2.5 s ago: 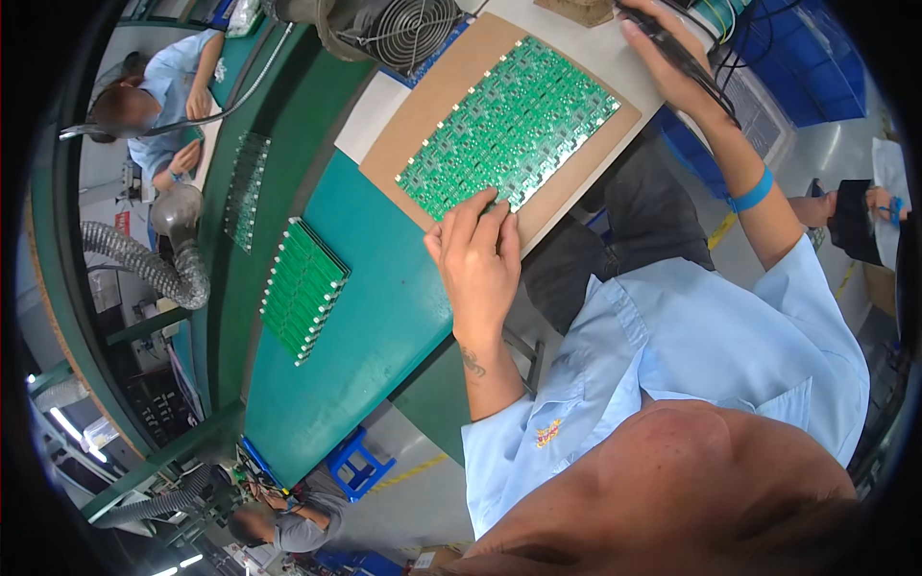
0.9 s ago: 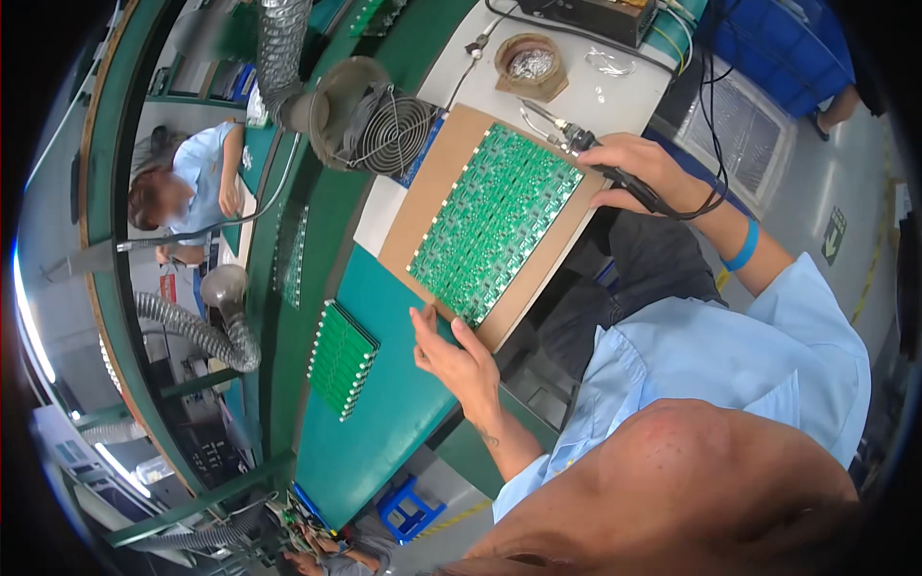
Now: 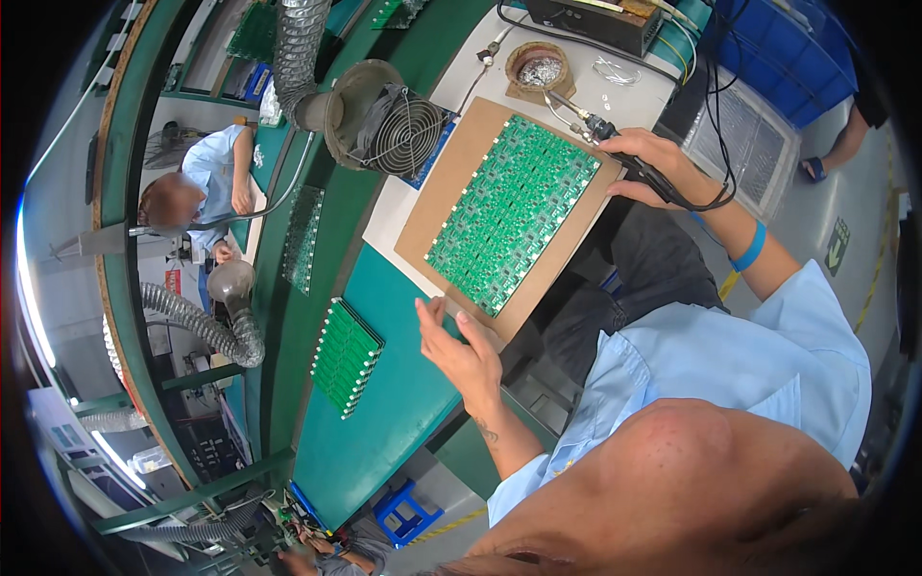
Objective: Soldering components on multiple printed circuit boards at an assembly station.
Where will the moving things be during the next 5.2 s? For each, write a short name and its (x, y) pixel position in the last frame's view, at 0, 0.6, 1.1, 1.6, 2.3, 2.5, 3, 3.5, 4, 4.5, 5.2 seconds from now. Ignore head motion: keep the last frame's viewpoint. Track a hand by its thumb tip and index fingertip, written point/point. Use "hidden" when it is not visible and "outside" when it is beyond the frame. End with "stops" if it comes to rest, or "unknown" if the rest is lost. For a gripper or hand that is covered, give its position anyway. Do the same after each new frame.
left hand: (465, 316)/(420, 300) (484, 225)/(447, 188) (461, 45)/(447, 22) (465, 38)/(453, 34) (431, 306)/(416, 293) (440, 304)/(422, 292) (443, 314)/(427, 302) (428, 325)/(413, 317) stops
right hand: (614, 192)/(600, 150) (611, 194)/(600, 153) (618, 184)/(619, 138) unknown

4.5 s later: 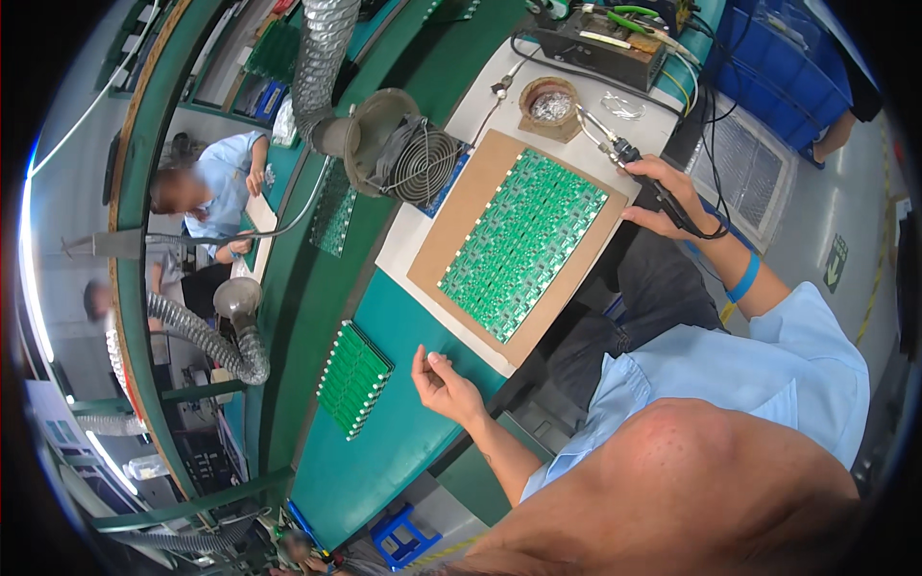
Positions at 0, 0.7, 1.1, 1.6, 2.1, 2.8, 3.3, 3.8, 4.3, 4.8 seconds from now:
black soldering iron with solder feeder: (644, 177) (645, 179) (650, 178) (652, 172) (651, 172) (649, 172) (656, 187) (630, 299) (619, 324) (606, 341)
left hand: (432, 356)/(423, 347) (434, 356)/(426, 346) (437, 354)/(427, 345) (442, 350)/(431, 342) (449, 346)/(438, 338) unknown

